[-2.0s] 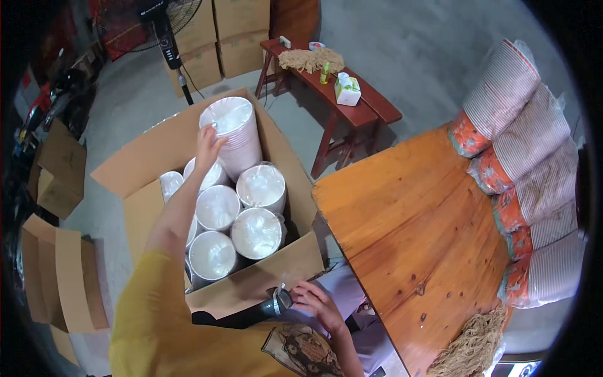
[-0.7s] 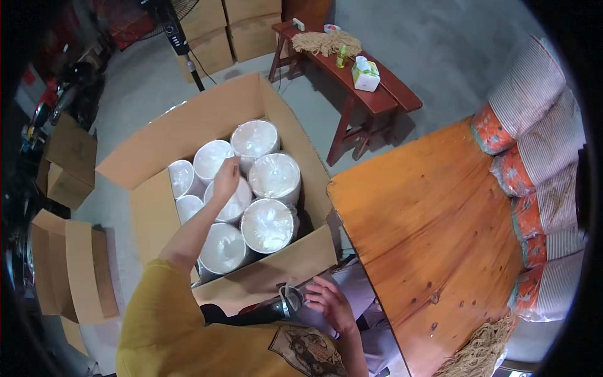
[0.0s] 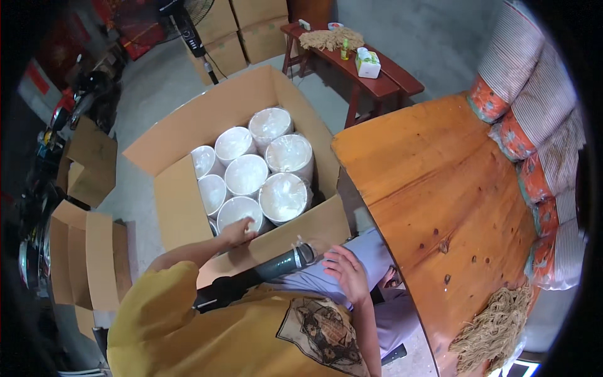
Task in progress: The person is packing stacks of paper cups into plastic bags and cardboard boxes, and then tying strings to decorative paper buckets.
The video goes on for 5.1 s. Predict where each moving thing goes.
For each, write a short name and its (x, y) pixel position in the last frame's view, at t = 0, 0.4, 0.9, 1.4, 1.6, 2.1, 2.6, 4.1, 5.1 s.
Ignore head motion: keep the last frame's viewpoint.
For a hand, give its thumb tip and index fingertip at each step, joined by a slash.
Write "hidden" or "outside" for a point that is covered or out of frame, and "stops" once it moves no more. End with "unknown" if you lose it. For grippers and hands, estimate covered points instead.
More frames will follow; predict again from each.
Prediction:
tall stack of orange paper buckets: (239, 217) (236, 217) (202, 207) outside (411, 304) (490, 231) (494, 245) (487, 238) (487, 238)
clear plastic bag: (239, 217) (236, 217) (194, 200) (101, 307) outside (479, 259) (453, 294) (443, 308) (433, 299)
left hand: (257, 232)/(249, 224) (261, 225)/(255, 222) (190, 171)/(185, 169) outside outside (433, 295)/(433, 295) (401, 326)/(407, 326) (428, 313)/(444, 296) (383, 340)/(384, 345)
right hand: (340, 257)/(333, 248) (349, 267)/(341, 256) (339, 264)/(331, 250) (376, 186)/(259, 180) (488, 202)/(438, 163) (519, 260)/(506, 238) (436, 340)/(442, 325) (422, 338)/(414, 338) (429, 341)/(417, 333)

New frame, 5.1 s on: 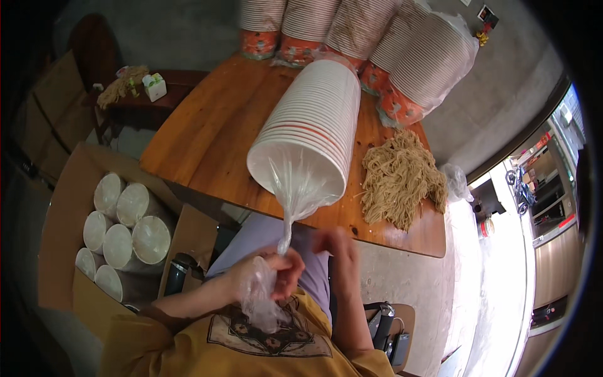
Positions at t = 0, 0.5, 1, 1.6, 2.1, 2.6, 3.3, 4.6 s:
tall stack of orange paper buckets: (308, 129) (308, 129) (308, 129) (308, 129) (308, 129) (319, 121) (342, 63) (323, 69)
clear plastic bag: (294, 203) (293, 201) (285, 215) (287, 212) (300, 234) (314, 156) (338, 71) (329, 44)
left hand: (290, 265)/(299, 268) (254, 224)/(259, 225) (252, 211)/(257, 210) (271, 254)/(265, 230) (178, 175)/(186, 165) (295, 84)/(304, 105) (309, 18)/(309, 18) (265, 115)/(262, 93)
right hand: (330, 233)/(316, 237) (265, 268)/(281, 263) (310, 215)/(299, 214) (274, 249)/(273, 231) (375, 204)/(367, 194) (362, 111)/(334, 110) (393, 57)/(394, 50) (309, 146)/(343, 113)

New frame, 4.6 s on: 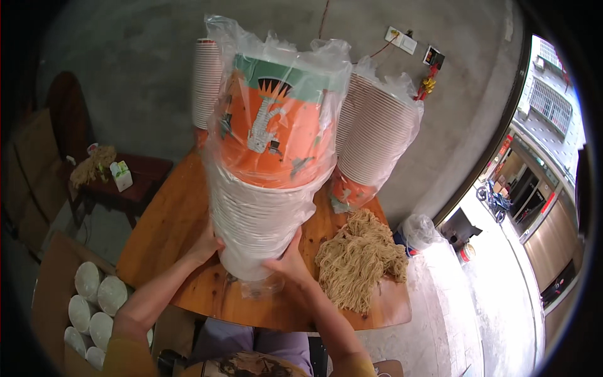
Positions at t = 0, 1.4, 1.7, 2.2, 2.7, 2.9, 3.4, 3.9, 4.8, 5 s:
tall stack of orange paper buckets: (269, 179) (279, 155) (279, 155) (279, 155) (279, 155) (279, 155) (279, 155) (279, 155) (308, 152) (318, 146)
clear plastic bag: (273, 151) (321, 43) (349, 15) (382, 154) (337, 189) (327, 187) hidden hidden hidden hidden
left hand: (218, 241)/(216, 205) (310, 1)/outside outside (324, 225)/(321, 183) (316, 199)/(320, 194) (303, 199)/(307, 196) (309, 259)/(321, 265) (287, 275)/(294, 280) (272, 198)/(262, 171) (282, 189)/(275, 160)
right hand: (261, 264)/(292, 220) (353, 56)/(399, 36) (366, 64)/(406, 42) (409, 178)/(411, 167) (326, 217)/(342, 195) (310, 204)/(310, 185) (314, 183)/(317, 178) (308, 187)/(313, 184) (316, 210)/(317, 186) (332, 187)/(342, 164)

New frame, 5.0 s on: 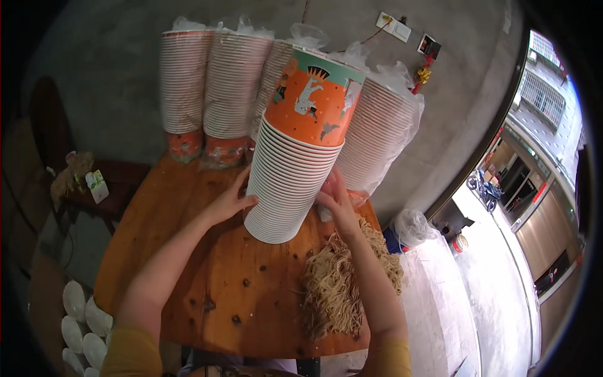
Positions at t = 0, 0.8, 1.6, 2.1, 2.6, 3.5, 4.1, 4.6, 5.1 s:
short stack of orange paper buckets: hidden (316, 107) (312, 173) (272, 230) (270, 229) (273, 226) (275, 223) (266, 230) (266, 230)
single orange paper bucket: hidden hidden hidden (304, 141) (304, 141) (306, 139) (323, 110) (426, 180) (209, 304)
left hand: (259, 201)/(252, 166) (291, 151)/(274, 101) (267, 263)/(241, 157) (242, 283)/(229, 229) (242, 278)/(228, 228) (242, 272)/(226, 227) (245, 269)/(227, 227) (233, 273)/(219, 236) (226, 350)/(233, 337)
right hand: (317, 197)/(329, 168) (320, 165)/(337, 133) (308, 266)/(345, 207) (274, 287)/(299, 250) (275, 282)/(299, 252) (319, 146)/(333, 117) (350, 93)/(356, 89) (452, 243)/(453, 236) (305, 327)/(305, 321)

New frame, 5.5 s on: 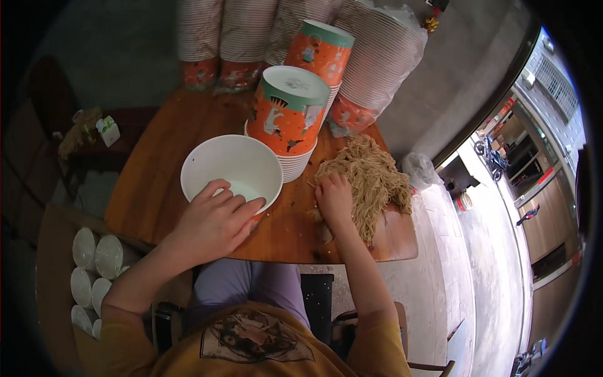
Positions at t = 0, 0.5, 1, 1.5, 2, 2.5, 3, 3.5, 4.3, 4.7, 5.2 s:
single orange paper bucket: (232, 179) (232, 176) (230, 179) (231, 182) (231, 182) (231, 175) (209, 186) (207, 187) (215, 185) (219, 176) (219, 176)
piece of twine: hidden (326, 198) (298, 231) (293, 242) (301, 249) (288, 230) (257, 207) (252, 210) (256, 215) (261, 197) (265, 206)
left hand: (248, 223)/(258, 202) (261, 221)/(272, 194) (242, 215)/(255, 190) (245, 261)/(249, 240) (249, 260)/(247, 257) (258, 207)/(256, 190) (216, 216)/(237, 185) (218, 226)/(239, 192) (247, 210)/(242, 211) (250, 196)/(252, 186) (261, 210)/(269, 198)
right hand: (318, 187)/(322, 185) (321, 200)/(322, 197) (281, 227)/(282, 221) (255, 257)/(259, 255) (259, 260)/(260, 258) (287, 229)/(291, 231) (250, 214)/(256, 206) (251, 214)/(254, 207) (261, 218)/(264, 214) (260, 203)/(261, 200) (272, 200)/(269, 197)

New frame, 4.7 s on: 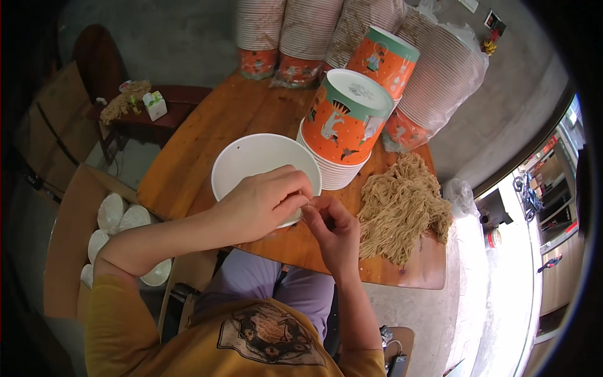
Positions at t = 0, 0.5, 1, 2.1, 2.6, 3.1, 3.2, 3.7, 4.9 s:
piece of twine: (310, 204) (311, 213) (315, 210) (310, 206) (305, 210) (318, 228) (318, 214) (317, 214) (313, 217)
left hand: (298, 202)/(303, 191) (307, 217)/(317, 206) (318, 223)/(319, 226) (310, 206)/(314, 208) (305, 209)/(311, 207) (307, 212)/(316, 196) (310, 212)/(322, 193) (313, 216)/(329, 198) (305, 214)/(306, 208)
right hand: (306, 210)/(308, 206) (320, 209)/(317, 205) (333, 185)/(322, 180) (305, 222)/(315, 222) (307, 225)/(304, 219) (339, 213)/(343, 195) (325, 218)/(330, 203) (319, 221)/(325, 218) (314, 227)/(321, 221)

